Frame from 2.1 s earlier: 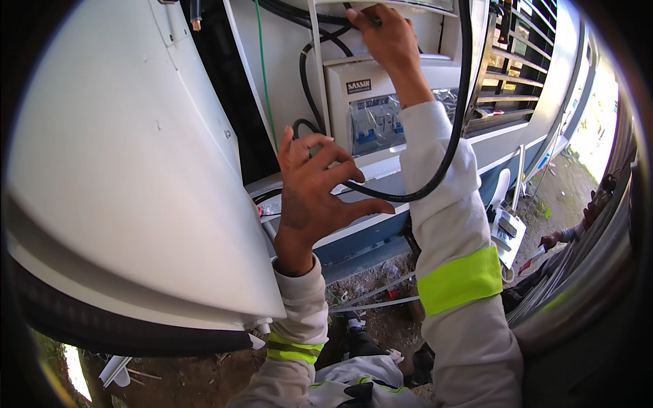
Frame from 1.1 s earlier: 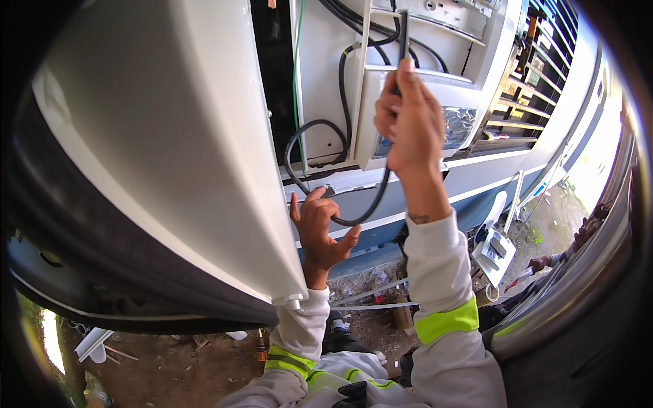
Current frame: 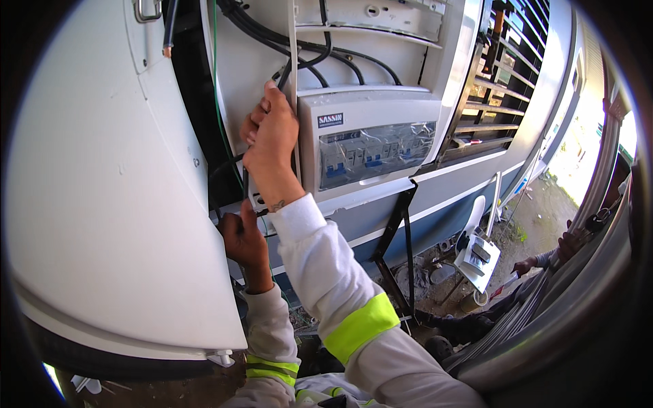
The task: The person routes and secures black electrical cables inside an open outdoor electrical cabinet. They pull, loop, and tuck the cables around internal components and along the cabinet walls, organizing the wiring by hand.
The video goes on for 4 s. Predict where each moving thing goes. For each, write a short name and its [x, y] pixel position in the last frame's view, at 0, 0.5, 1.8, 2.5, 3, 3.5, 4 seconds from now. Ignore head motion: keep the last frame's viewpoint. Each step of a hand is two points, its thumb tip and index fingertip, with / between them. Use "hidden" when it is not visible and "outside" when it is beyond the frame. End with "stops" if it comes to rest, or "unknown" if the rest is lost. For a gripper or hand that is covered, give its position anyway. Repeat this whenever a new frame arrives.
long thick black cable: [246, 184] [224, 160] [246, 135] [255, 128] [256, 113] [264, 95] [282, 73]
left hand: [242, 198]/[245, 223] [210, 174]/[224, 182] [235, 169]/[242, 198] [247, 166]/[255, 190] [247, 146]/[252, 171] [253, 131]/[255, 165] [270, 88]/[255, 131]
right hand: [273, 80]/[269, 105] [285, 69]/[268, 86] [307, 42]/[331, 43] [303, 38]/[318, 41] [312, 39]/[322, 44] [340, 14]/[354, 23] outside/[382, 1]

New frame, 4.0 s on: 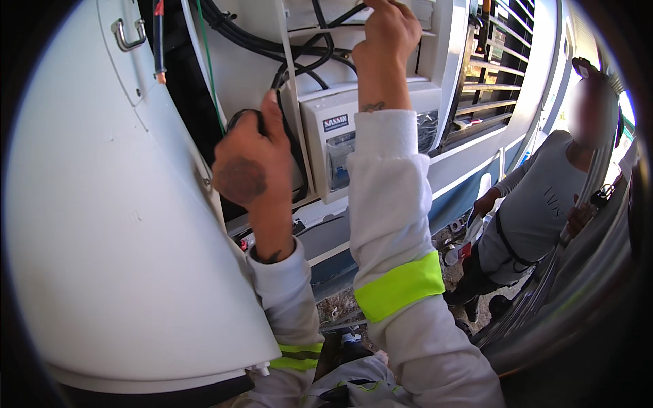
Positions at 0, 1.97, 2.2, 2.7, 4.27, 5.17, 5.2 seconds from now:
long thick black cable: [280, 80] [262, 108] [271, 90] [252, 80] [238, 62] [247, 54] [246, 54]
left hand: [270, 97]/[261, 141] [240, 201]/[237, 161] [219, 154]/[240, 166] [216, 93]/[240, 122] [208, 121]/[221, 84] [224, 79]/[248, 93] [221, 78]/[248, 89]
right hand: outside outside outside outside outside outside/[346, 6] outside/[350, 6]

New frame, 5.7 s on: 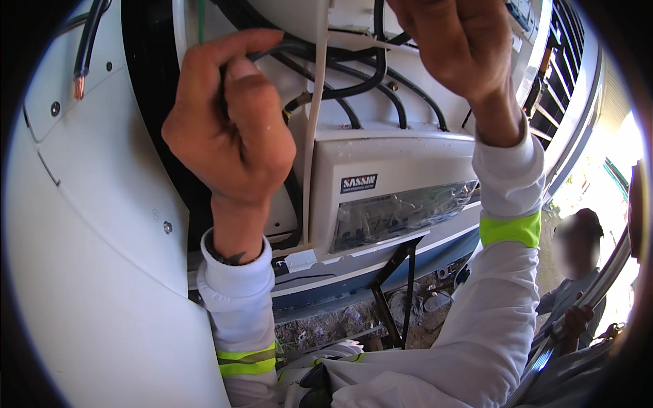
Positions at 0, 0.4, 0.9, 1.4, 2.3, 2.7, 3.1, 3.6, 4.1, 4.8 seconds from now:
long thick black cable: [294, 48] [308, 55] [307, 50] [214, 63] [341, 56] [350, 48] [342, 53] [352, 43] [287, 83] [300, 89]
left hand: [241, 67]/[266, 44] [274, 65]/[294, 49] [269, 63]/[292, 44] [150, 124]/[172, 39] outside outside [323, 9]/outside outside [288, 135]/[227, 108] [283, 123]/[274, 88]
right hand: outside/[403, 11] outside unknown

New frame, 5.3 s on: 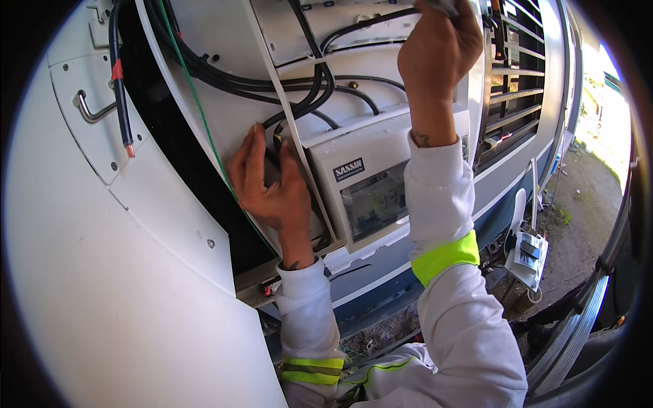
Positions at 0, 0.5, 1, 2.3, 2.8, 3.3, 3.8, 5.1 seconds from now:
left hand: [286, 146]/[258, 125] [283, 147]/[264, 120] [281, 148]/[266, 118] [287, 146]/[268, 120] [294, 145]/[268, 121] [308, 136]/[265, 125] [309, 139]/[263, 145] [298, 153]/[267, 150]
right hand: outside/[433, 11] [511, 46]/[491, 67] unknown

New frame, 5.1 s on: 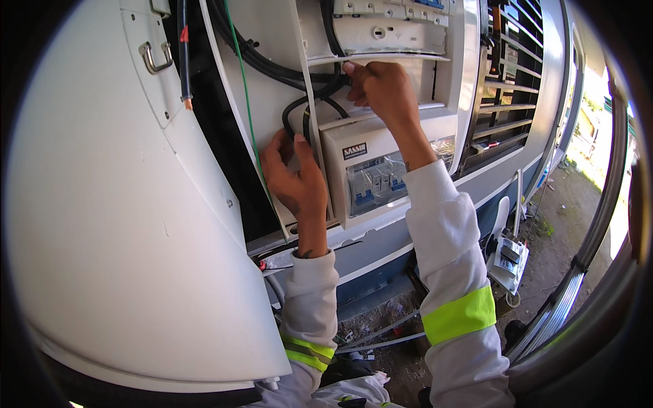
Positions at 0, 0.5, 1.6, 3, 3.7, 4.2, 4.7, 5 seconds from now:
left hand: [309, 135]/[280, 130] [306, 135]/[285, 128] [326, 135]/[280, 125] [309, 126]/[280, 107] [305, 131]/[287, 109] [301, 128]/[285, 111] [298, 120]/[285, 111] [298, 120]/[286, 113]
right hand: [345, 65]/[351, 85] [345, 64]/[344, 82] [344, 69]/[346, 82] [332, 78]/[339, 92] [332, 88]/[341, 95] [332, 93]/[344, 78] [338, 90]/[354, 58] [353, 92]/[336, 67]

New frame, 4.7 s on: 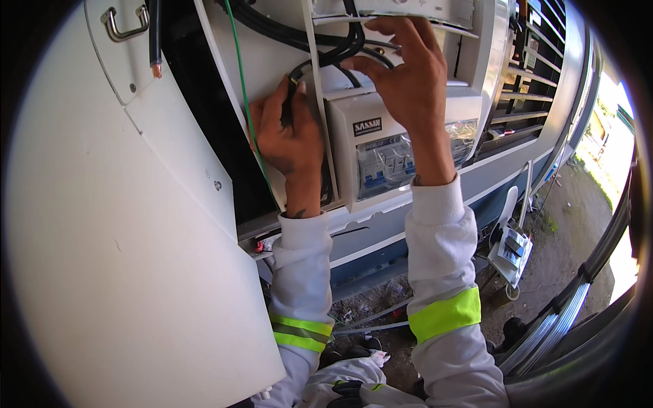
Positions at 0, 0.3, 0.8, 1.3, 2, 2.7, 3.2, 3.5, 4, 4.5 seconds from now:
long thick black cable: [303, 66] [303, 67] [304, 68] [305, 69] [304, 71] [314, 64] [318, 63] [318, 64] [302, 69] [348, 50]
left hand: [302, 87]/[287, 77] [302, 88]/[288, 79] [298, 90]/[286, 81] [301, 87]/[291, 83] [290, 83]/[287, 86] [285, 77]/[283, 76] [286, 79]/[282, 82] [287, 79]/[282, 80] outside unknown
right hand: [350, 55]/[371, 20] [368, 58]/[349, 27] [354, 64]/[355, 51] [348, 63]/[353, 47] [346, 42]/[358, 57] [379, 8]/[378, 0] [348, 1]/outside [348, 3]/[351, 6] [346, 5]/[350, 2] [349, 3]/outside

